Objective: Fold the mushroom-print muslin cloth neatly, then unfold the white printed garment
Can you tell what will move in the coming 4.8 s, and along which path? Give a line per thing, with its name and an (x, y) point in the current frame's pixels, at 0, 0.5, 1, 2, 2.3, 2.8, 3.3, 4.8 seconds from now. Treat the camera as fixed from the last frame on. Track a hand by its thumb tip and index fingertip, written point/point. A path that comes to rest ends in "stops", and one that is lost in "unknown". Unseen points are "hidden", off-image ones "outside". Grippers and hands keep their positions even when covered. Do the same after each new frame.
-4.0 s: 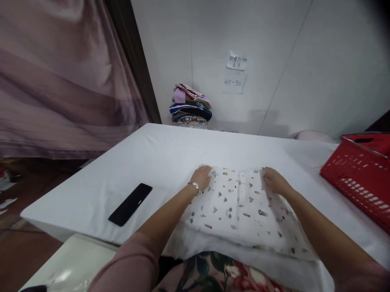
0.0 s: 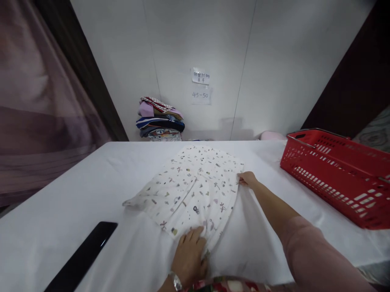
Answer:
white printed muslin cloth: (194, 188) (191, 191) (189, 196) (190, 194) (185, 194) (185, 203) (184, 203) (188, 200)
left hand: (203, 261)/(206, 245) (162, 243)/(168, 238) (138, 259)/(142, 256) (153, 251)/(155, 239) (195, 233)/(196, 225) (200, 223)/(205, 222) (197, 222)/(204, 226) (224, 213)/(225, 204)
right hand: (237, 172)/(237, 174) (237, 189)/(241, 193) (255, 188)/(256, 190) (248, 179)/(249, 179) (229, 184)/(230, 183) (199, 234)/(199, 232) (200, 238)/(196, 232) unknown

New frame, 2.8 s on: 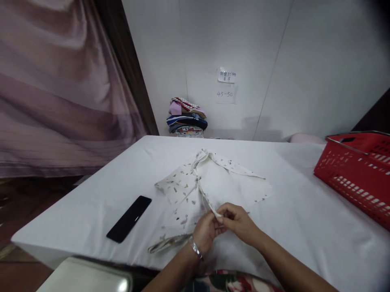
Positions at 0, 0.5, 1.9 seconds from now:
left hand: (218, 211)/(223, 212) (216, 209)/(222, 215) (244, 204)/(245, 197)

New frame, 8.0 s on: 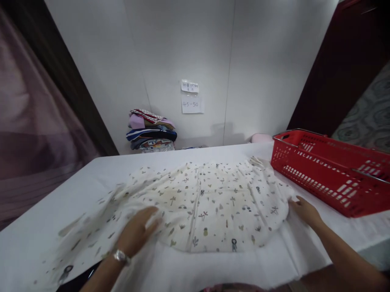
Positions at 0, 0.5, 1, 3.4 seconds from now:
white printed muslin cloth: (195, 204) (197, 205) (199, 206) (204, 232)
left hand: (155, 221)/(156, 211) (157, 264)/(163, 248) (161, 236)/(166, 227) (165, 233)/(167, 231)

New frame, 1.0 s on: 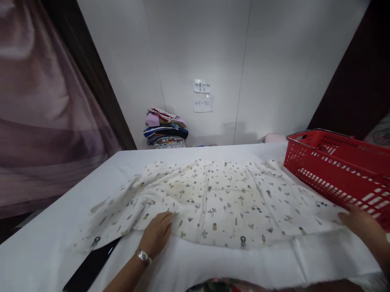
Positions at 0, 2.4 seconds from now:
white printed muslin cloth: (206, 201) (208, 222)
right hand: (336, 206)/(334, 201) (247, 291)/(238, 238)

